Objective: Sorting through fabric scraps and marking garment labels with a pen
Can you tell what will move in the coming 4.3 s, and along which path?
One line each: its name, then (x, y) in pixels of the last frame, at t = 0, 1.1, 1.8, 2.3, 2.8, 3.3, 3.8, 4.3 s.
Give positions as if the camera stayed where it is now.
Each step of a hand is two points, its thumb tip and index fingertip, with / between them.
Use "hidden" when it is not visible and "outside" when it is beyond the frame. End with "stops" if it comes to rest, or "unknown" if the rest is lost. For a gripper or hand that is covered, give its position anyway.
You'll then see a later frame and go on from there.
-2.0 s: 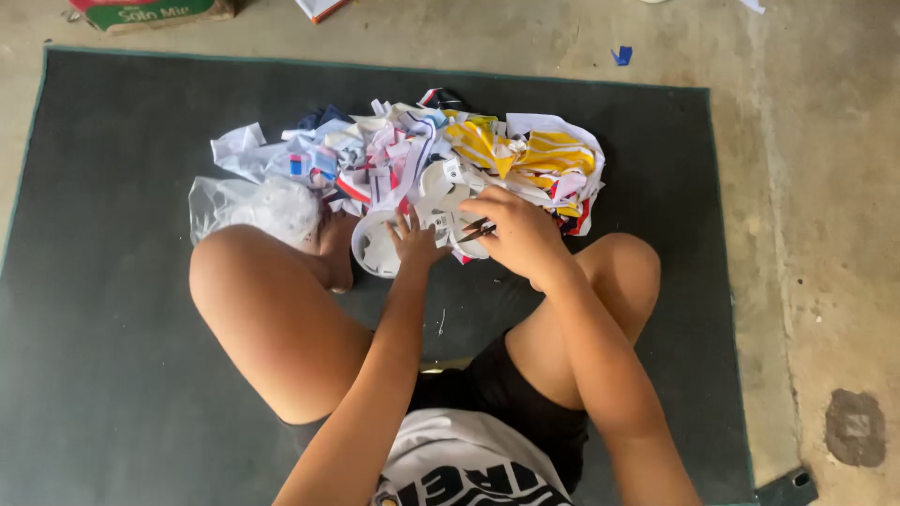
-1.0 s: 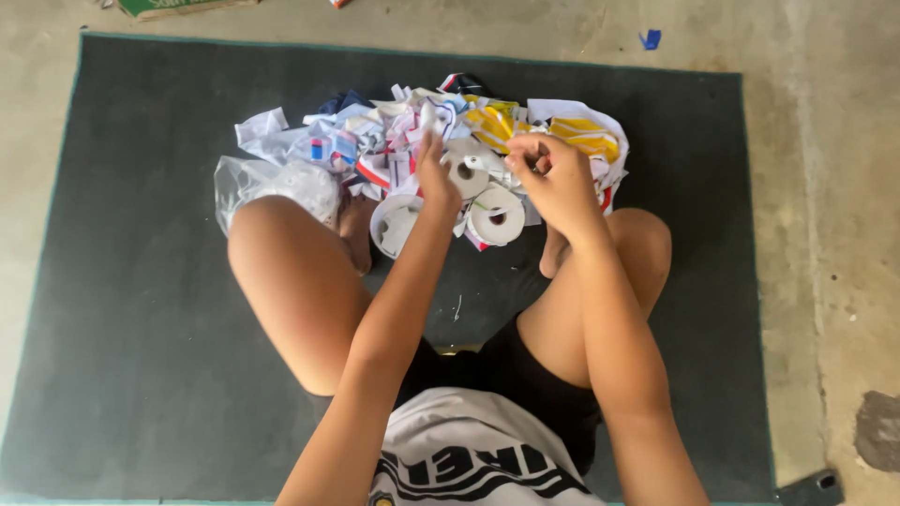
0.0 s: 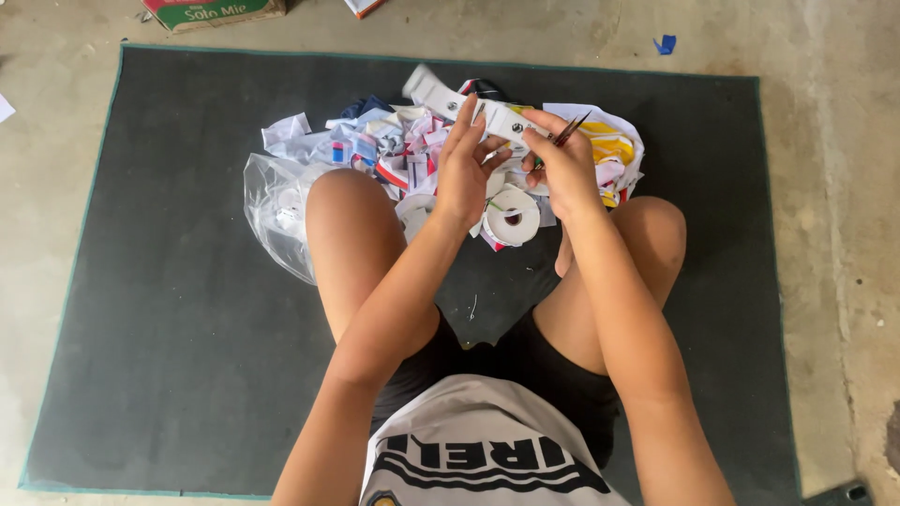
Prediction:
small dark thread snips: (565, 135) hidden (574, 167) (574, 165) (566, 164) stops
white printed garment label strip: (475, 110) (528, 152) (545, 154) (548, 162) (553, 156) stops
left hand: (481, 123)/(474, 97) (521, 176)/(538, 132) (534, 186)/(542, 120) (544, 194)/(550, 131) stops
right hand: (525, 133)/(522, 111) (539, 157)/(542, 161) (560, 156)/(584, 136) (566, 144)/(575, 143) (576, 142)/(585, 156) (563, 150)/(573, 140) (564, 161)/(572, 136) (566, 165)/(570, 141)

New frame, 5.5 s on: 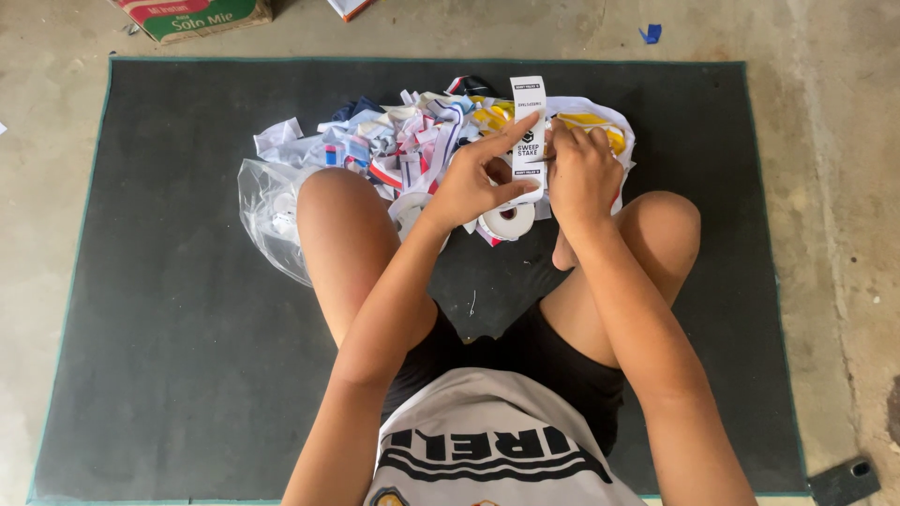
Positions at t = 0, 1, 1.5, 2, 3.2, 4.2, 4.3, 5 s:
small dark thread snips: (546, 157) (544, 157) (545, 158) (545, 160) hidden (576, 150) stops
white printed garment label strip: (529, 136) (528, 136) (529, 136) (529, 138) (530, 137) (531, 132) (528, 131) (522, 116)
right hand: (548, 134)/(557, 126) (546, 131)/(559, 117) (547, 131)/(560, 117) (548, 132)/(559, 120) (554, 136)/(558, 125) (544, 141)/(537, 132) (543, 143)/(536, 133) (534, 149)/(532, 145)

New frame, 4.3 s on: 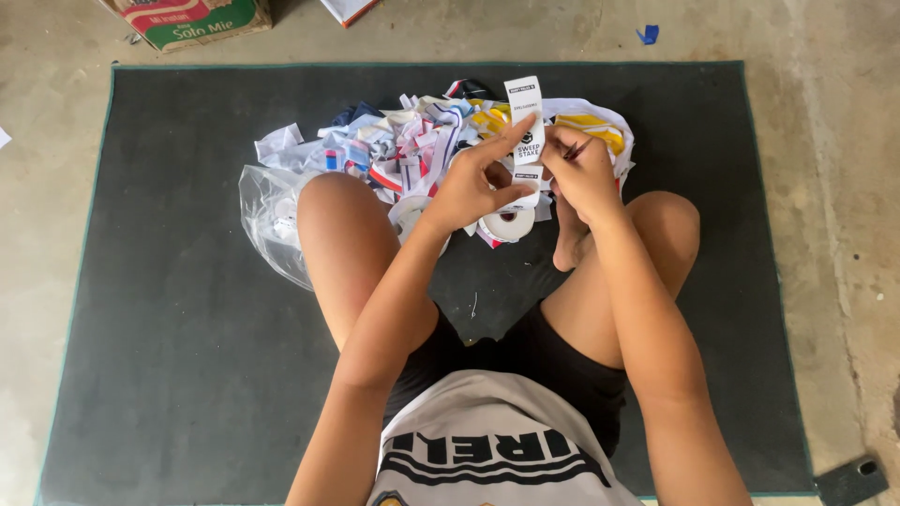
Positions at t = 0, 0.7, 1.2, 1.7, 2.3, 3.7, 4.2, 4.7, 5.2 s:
small dark thread snips: (574, 150) (578, 152) (597, 145) (598, 142) (600, 143) (597, 140) (597, 139) (599, 140) (607, 137)
white printed garment label strip: (526, 134) (520, 118) (542, 158) (534, 159) (540, 159) (537, 149) (535, 148) (536, 149) (540, 156)
small white label end piece: hidden (523, 178) (463, 123) hidden hidden hidden hidden hidden hidden
left hand: (528, 192)/(532, 121) (526, 189)/(525, 112) (467, 144)/(472, 135) (418, 217)/(424, 207) (404, 187)/(401, 181) (458, 163)/(435, 126) (460, 175)/(447, 125) (472, 155)/(498, 169) (535, 196)/(525, 125)
right hand: (542, 145)/(535, 135) (533, 152)/(530, 147) (553, 137)/(553, 140) (554, 128)/(552, 130) (557, 129)/(556, 132) (551, 130)/(549, 132) (550, 128)/(549, 133) (551, 129)/(551, 134) (560, 125)/(558, 129)

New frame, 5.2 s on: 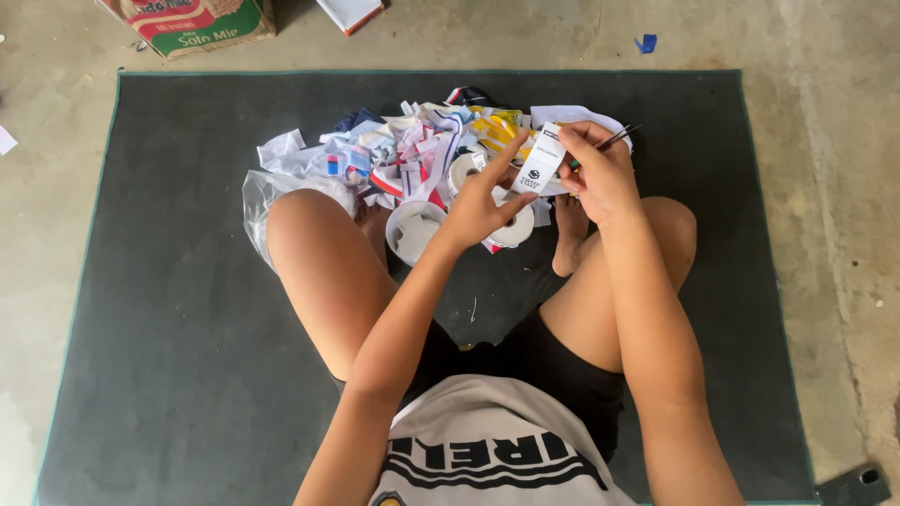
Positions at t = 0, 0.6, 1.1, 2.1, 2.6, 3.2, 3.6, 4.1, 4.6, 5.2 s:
small dark thread snips: (606, 143) (609, 141) (608, 138) (542, 160) (543, 162) (544, 161) (544, 162) (543, 162) (543, 163) hidden
white printed garment label strip: (540, 162) (541, 169) (535, 169) (517, 147) stops
left hand: (535, 201)/(524, 131) (533, 211)/(548, 185) (528, 206)/(544, 168) (521, 190)/(519, 138) stops
right hand: (559, 131)/(557, 135) (562, 127)/(562, 132) (563, 125)/(562, 126) (544, 130)/(555, 147) stops

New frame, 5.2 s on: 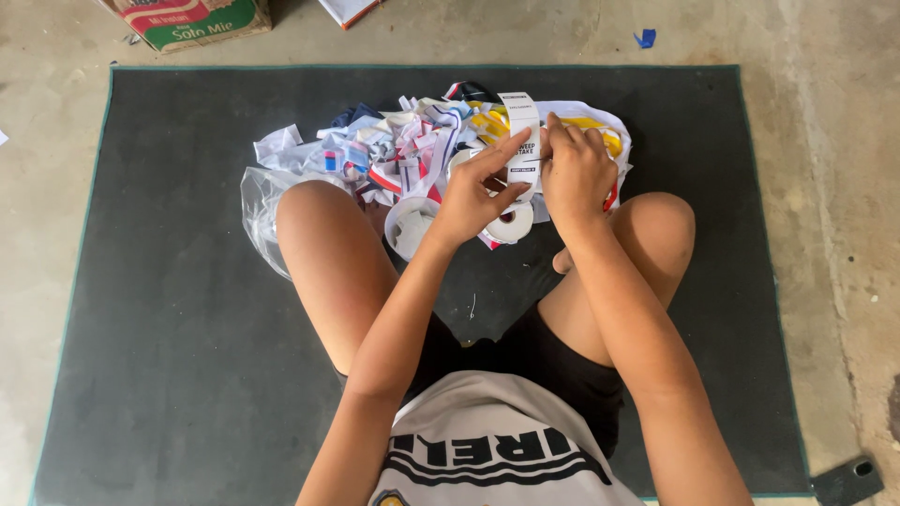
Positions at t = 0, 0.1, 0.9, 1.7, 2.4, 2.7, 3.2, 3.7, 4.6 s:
left hand: (524, 187)/(526, 132) (524, 187)/(526, 132) (526, 187)/(533, 136) (528, 189)/(532, 141) (531, 195)/(535, 143) (530, 193)/(535, 142) (536, 196)/(540, 142) (537, 196)/(541, 142) (533, 207)/(546, 169)
right hand: (542, 129)/(553, 118) (543, 130)/(553, 118) (543, 131)/(552, 118) (541, 130)/(549, 119) (544, 132)/(547, 120) (544, 136)/(545, 121) (549, 136)/(545, 119) (550, 136)/(547, 118) (547, 130)/(540, 137)

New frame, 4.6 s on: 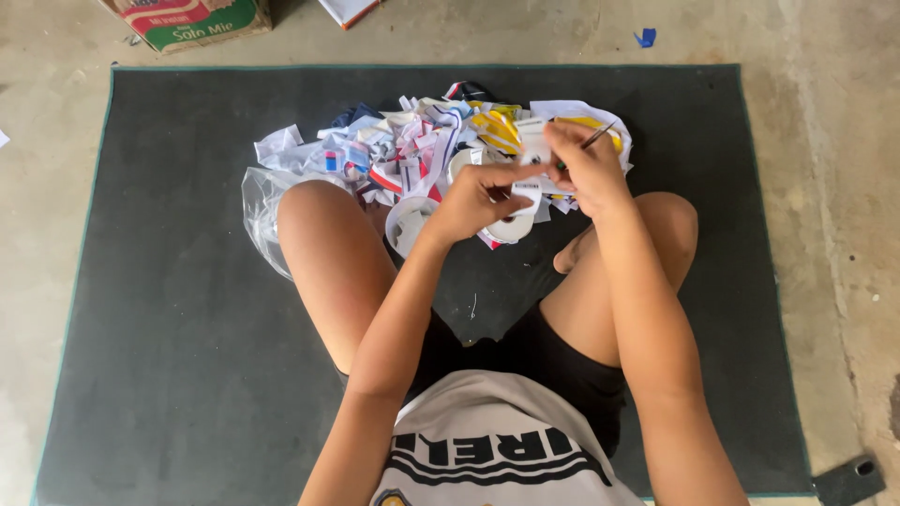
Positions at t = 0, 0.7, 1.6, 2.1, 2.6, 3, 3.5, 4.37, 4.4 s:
small dark thread snips: (591, 141) (613, 134) (573, 144) (554, 162) (547, 160) (582, 144) (563, 154) (576, 151) (576, 151)
white printed garment label strip: (534, 145) (549, 131) (514, 158) (504, 172) (508, 160) (530, 135) (525, 150) stops
small white label end piece: (526, 193) (509, 176) (497, 165) (489, 159) (491, 150) (496, 168) (504, 169) (450, 123) (448, 124)
left hand: (534, 206)/(547, 168) (514, 187)/(521, 154) (507, 174)/(515, 145) (488, 169)/(500, 147) (492, 167)/(497, 139) (504, 166)/(508, 154) (513, 176)/(522, 158) (448, 136)/(448, 126) (446, 137)/(447, 128)
right hand: (548, 129)/(541, 136) (555, 121)/(560, 135) (524, 151)/(523, 137) (515, 164)/(516, 135) (517, 155)/(518, 146) (541, 135)/(542, 137) (524, 159)/(523, 152) (533, 158)/(524, 145) (537, 157)/(527, 143)

